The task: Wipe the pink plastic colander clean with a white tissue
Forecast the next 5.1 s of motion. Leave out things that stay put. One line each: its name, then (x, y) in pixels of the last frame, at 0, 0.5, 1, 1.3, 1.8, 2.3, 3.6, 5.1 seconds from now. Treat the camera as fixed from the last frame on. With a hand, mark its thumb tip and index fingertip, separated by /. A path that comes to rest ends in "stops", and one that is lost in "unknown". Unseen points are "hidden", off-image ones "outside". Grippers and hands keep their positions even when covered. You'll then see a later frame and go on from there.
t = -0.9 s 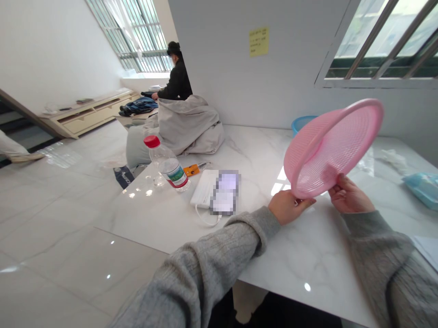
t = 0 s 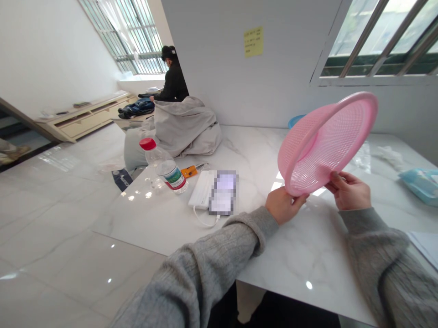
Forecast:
pink plastic colander: (326, 144) (327, 144) (330, 144) (331, 144) (328, 140) (314, 139) (310, 147) (348, 141)
left hand: (310, 196)/(302, 201) (309, 194)/(301, 200) (311, 197)/(304, 198) (310, 197)/(304, 199) (309, 194)/(305, 199) (308, 193)/(305, 199) (311, 194)/(308, 201) (307, 184)/(304, 187)
right hand: (328, 168)/(335, 173) (327, 173)/(331, 173) (326, 173)/(331, 175) (326, 172)/(331, 176) (332, 168)/(329, 172) (326, 169)/(327, 168) (320, 176)/(324, 172) (304, 186)/(295, 179)

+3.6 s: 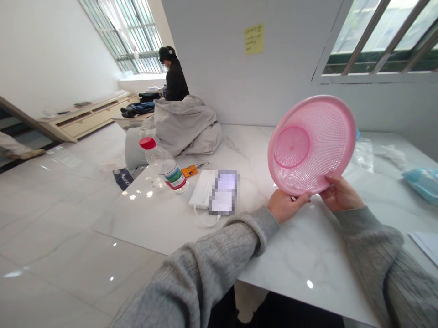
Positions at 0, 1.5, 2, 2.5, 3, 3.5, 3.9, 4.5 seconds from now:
pink plastic colander: (311, 146) (351, 139) (340, 142) (340, 141) (350, 140) (346, 148) (327, 142) (342, 155)
white tissue: hidden hidden hidden hidden hidden (314, 183) (312, 176) (337, 172)
left hand: (312, 194)/(310, 201) (309, 183)/(305, 186) (281, 167)/(280, 172) (293, 176)/(289, 179) (286, 169)/(282, 171) (311, 191)/(304, 190) (302, 185)/(300, 186) (299, 183)/(288, 166)
right hand: (322, 175)/(326, 171) (306, 186)/(297, 179) (314, 180)/(313, 171) (306, 182)/(300, 175) (316, 178)/(317, 172) (317, 175)/(316, 172) (322, 175)/(317, 168) (338, 169)/(340, 165)

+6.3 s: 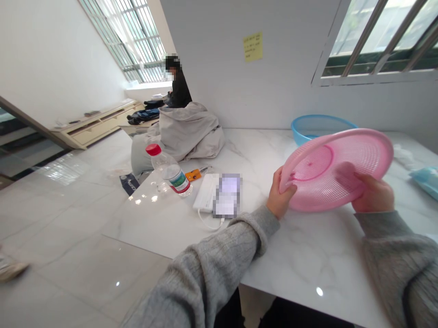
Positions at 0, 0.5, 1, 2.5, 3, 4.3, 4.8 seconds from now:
pink plastic colander: (336, 169) (338, 171) (337, 163) (364, 170) (344, 154) (337, 158) (336, 157)
white tissue: (348, 177) (336, 181) (322, 193) hidden (315, 185) (320, 181) (330, 182)
left hand: (302, 185)/(288, 167) (303, 188)/(286, 162) (326, 211)/(288, 161) (304, 194)/(295, 165) (302, 192)/(293, 167) (289, 179)/(285, 170) (288, 177)/(286, 171)
right hand: (352, 174)/(355, 169) (340, 175)/(340, 170) (322, 175)/(315, 171) unknown

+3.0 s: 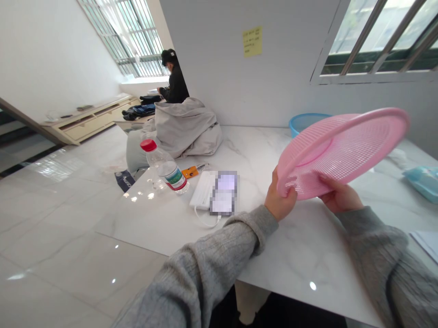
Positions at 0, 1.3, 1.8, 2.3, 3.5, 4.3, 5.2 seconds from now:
pink plastic colander: (340, 152) (332, 156) (332, 156) (312, 152) (324, 155) hidden (310, 164)
white tissue: (311, 183) (316, 179) (326, 180) (399, 153) (312, 186) (302, 182) (318, 181)
left hand: (298, 190)/(290, 165) (285, 176)/(282, 168) (285, 175)/(282, 169) (292, 179)/(287, 174) (296, 180)/(291, 177) unknown
right hand: (318, 174)/(318, 167) (328, 173)/(323, 167) (327, 175)/(331, 170) (337, 178)/(348, 156) (333, 177)/(325, 201) (301, 196)/(312, 164) (322, 183)/(329, 167)

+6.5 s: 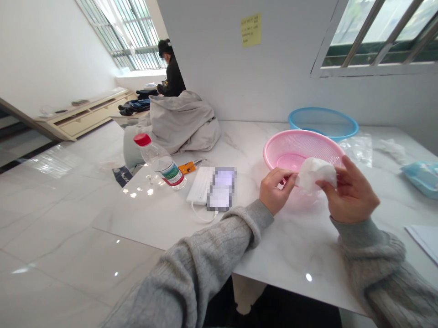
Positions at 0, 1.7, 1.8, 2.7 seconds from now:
pink plastic colander: (305, 158) (304, 159) (306, 159) (294, 155)
white tissue: (315, 175) (303, 177) (302, 181) (288, 176)
left hand: (298, 174)/(299, 179) (308, 194)/(304, 187) (308, 197)/(298, 191) (302, 201)/(301, 176)
right hand: (311, 182)/(343, 158) (338, 172)/(341, 158) unknown

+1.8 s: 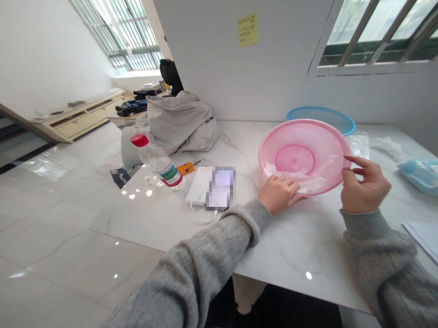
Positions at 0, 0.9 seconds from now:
pink plastic colander: (305, 158) (293, 154)
white tissue: (301, 180) (287, 175)
left hand: (307, 195)/(297, 190) (301, 200)/(299, 175)

